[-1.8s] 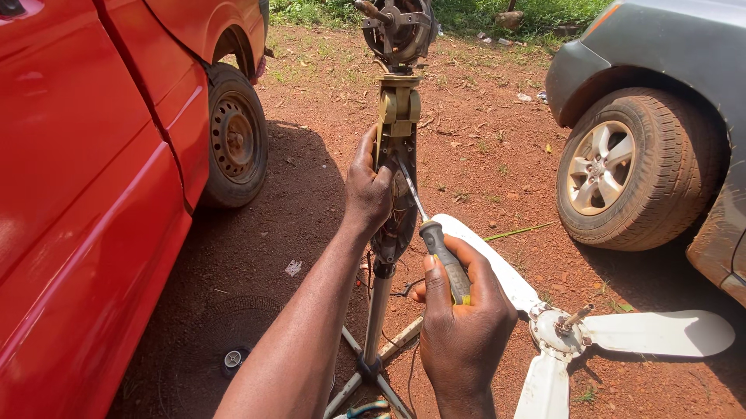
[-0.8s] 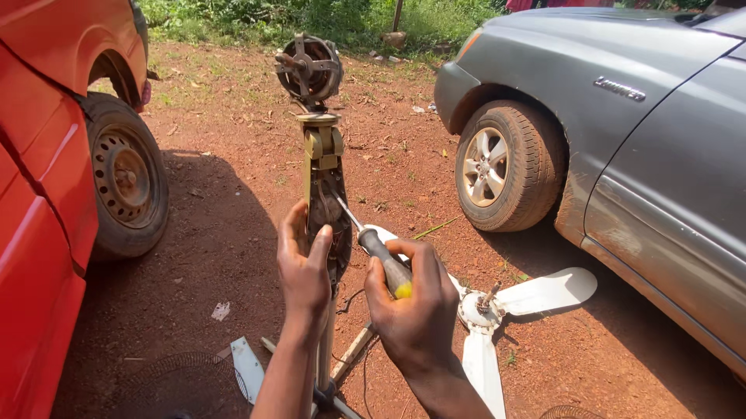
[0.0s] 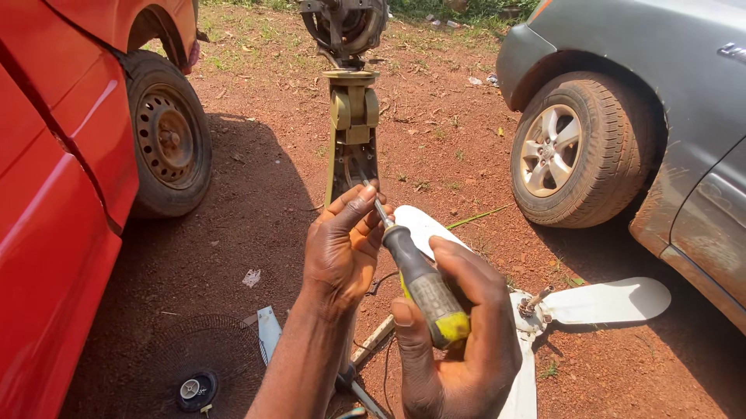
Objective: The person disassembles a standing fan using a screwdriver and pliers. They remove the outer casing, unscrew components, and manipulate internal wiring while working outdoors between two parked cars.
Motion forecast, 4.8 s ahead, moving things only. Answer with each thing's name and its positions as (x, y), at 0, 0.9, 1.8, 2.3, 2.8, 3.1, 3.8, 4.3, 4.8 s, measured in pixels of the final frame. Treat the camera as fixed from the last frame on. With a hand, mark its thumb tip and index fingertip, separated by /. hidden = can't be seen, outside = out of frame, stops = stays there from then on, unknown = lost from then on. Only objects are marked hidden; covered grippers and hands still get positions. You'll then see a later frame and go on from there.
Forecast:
grey and yellow screwdriver: (401, 247) (405, 242) (398, 252) (397, 250) (399, 246) (393, 257) (420, 240) (436, 255) (450, 238)
left hand: (371, 189)/(373, 185) (365, 195)/(381, 180) (366, 200)/(378, 190) (365, 203)/(381, 182) (373, 201)/(383, 199) (364, 209)/(382, 194) (353, 177)/(367, 156) (340, 181)/(355, 174) (317, 191)/(346, 189)
right hand: (398, 294)/(430, 253) (405, 309)/(421, 261) (388, 317)/(416, 264) (402, 311)/(429, 263) (407, 321)/(394, 281) (392, 320)/(425, 255) (433, 305)/(441, 265) (459, 313)/(466, 278) (478, 302)/(492, 262)

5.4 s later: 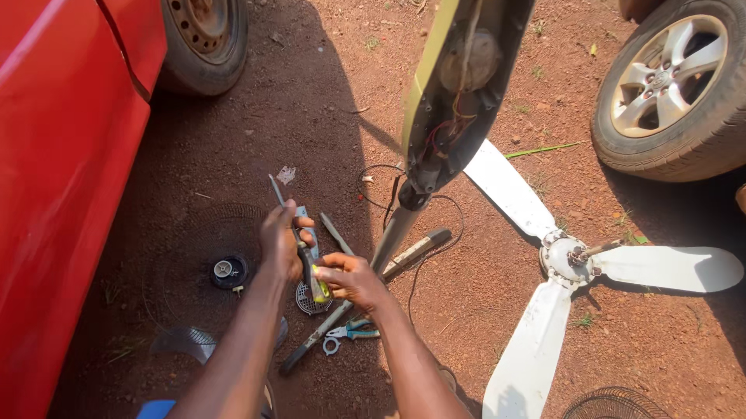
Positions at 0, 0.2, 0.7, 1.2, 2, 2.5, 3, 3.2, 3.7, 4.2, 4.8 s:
grey and yellow screwdriver: (303, 249) (307, 303) (329, 286) (325, 287) (291, 285) (229, 341) (246, 312) (257, 304) (260, 286) (433, 350) (482, 333)
left hand: (292, 201)/(298, 202) (310, 250)/(311, 254) (325, 256)/(324, 252) (319, 262)/(324, 258) (297, 261)/(317, 232) (227, 322)/(229, 304) (240, 291)/(244, 280) (251, 281)/(257, 275) (247, 256)/(254, 240) (443, 280)/(440, 240) (446, 274)/(445, 249)
right hand: (315, 270)/(313, 265) (346, 275)/(349, 280) (339, 250)/(341, 246) (340, 250)/(340, 249) (429, 270)/(355, 251) (296, 288)/(290, 283) (276, 273)/(273, 273) (275, 269)/(273, 267) (316, 255)/(304, 261) (453, 381)/(422, 352) (495, 380)/(490, 346)

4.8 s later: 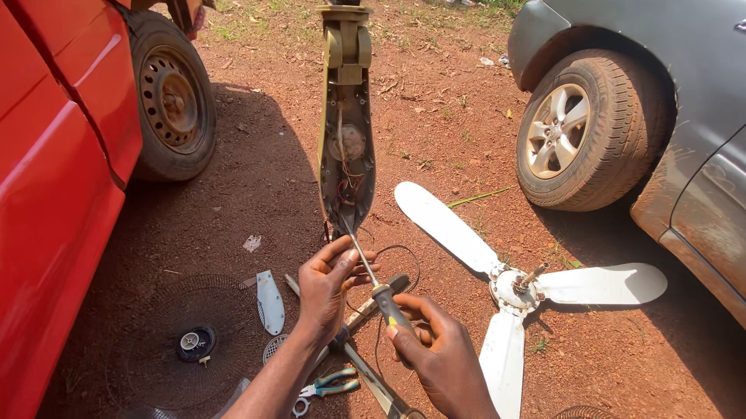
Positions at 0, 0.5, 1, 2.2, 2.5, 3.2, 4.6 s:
grey and yellow screwdriver: (384, 297) (384, 307) (386, 298) (396, 255) (399, 243) (395, 238) (398, 230)
left hand: (353, 254)/(356, 239) (348, 246)/(355, 249) (355, 241)/(358, 230) (386, 252)/(379, 210) (389, 250)/(389, 210) (379, 237)/(383, 213) (387, 249)/(389, 214)
right hand: (392, 329)/(396, 311) (386, 338)/(395, 316) (395, 330)/(392, 306) (396, 284)/(406, 261) (430, 257)/(397, 243) (380, 295)/(416, 253) (407, 282)/(394, 239)

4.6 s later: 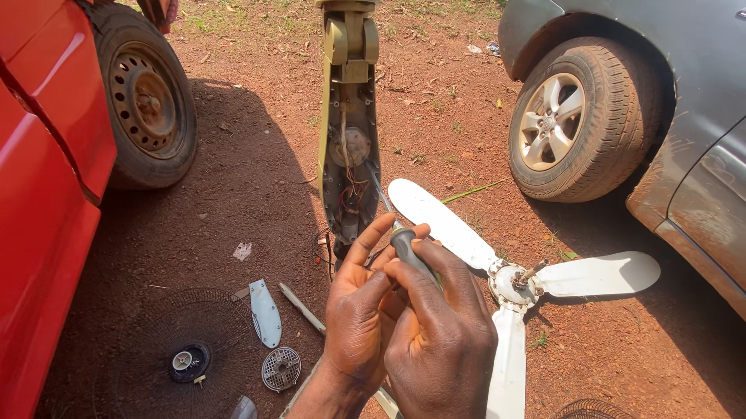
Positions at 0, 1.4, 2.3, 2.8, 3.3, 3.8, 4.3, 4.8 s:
grey and yellow screwdriver: (403, 242) (399, 244) (394, 243) (388, 244) (391, 244) (389, 248) (392, 248) (385, 248)
left hand: (392, 262)/(392, 221) (377, 242)/(401, 224) (372, 246)/(389, 231) (380, 251)/(395, 228) (384, 250)/(391, 226) (378, 244)/(397, 237) (371, 242)/(377, 224) (373, 243)/(366, 221)
right hand: (415, 299)/(400, 254) (400, 307)/(443, 277) (407, 331)/(429, 279) (401, 331)/(449, 270) (434, 343)/(422, 275) (423, 345)/(395, 294) (402, 334)/(413, 287) (384, 335)/(355, 334)

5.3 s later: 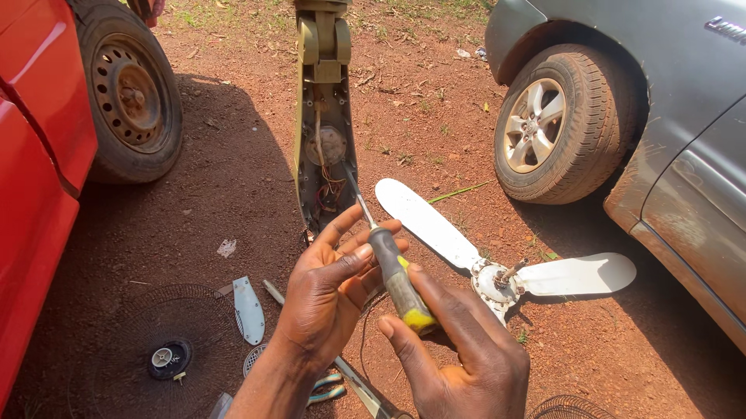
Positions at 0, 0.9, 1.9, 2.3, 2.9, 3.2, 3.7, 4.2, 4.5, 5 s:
left hand: (367, 248)/(360, 210) (360, 241)/(366, 214) (366, 250)/(352, 199) (348, 195)/(336, 162) (342, 174)/(330, 166) (328, 173)/(319, 167) (327, 177)/(318, 168) (324, 178)/(327, 170) (324, 170)/(325, 167) (322, 168)/(325, 167)
right hand: (390, 327)/(407, 270) (419, 337)/(400, 288) (394, 330)/(401, 271) (411, 321)/(375, 292) (419, 343)/(380, 323) (421, 340)/(384, 332) (427, 337)/(397, 330) (422, 327)/(393, 332) (422, 331)/(395, 329) (422, 345)/(389, 332)

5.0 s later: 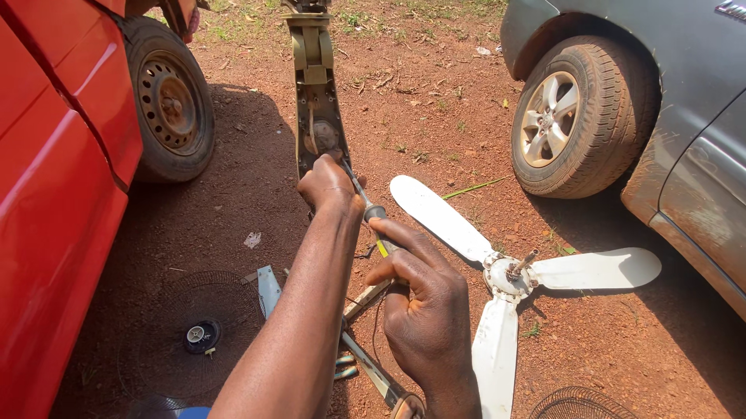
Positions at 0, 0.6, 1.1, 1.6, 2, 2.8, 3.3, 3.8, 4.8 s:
grey and yellow screwdriver: (375, 216) (396, 224) (397, 226) (403, 221) (400, 223) (408, 222) stops
right hand: (406, 299)/(376, 286) (428, 298)/(403, 285) (434, 296)/(409, 285) (430, 277)/(416, 278) (428, 280)/(413, 275) (433, 274)/(426, 274) stops

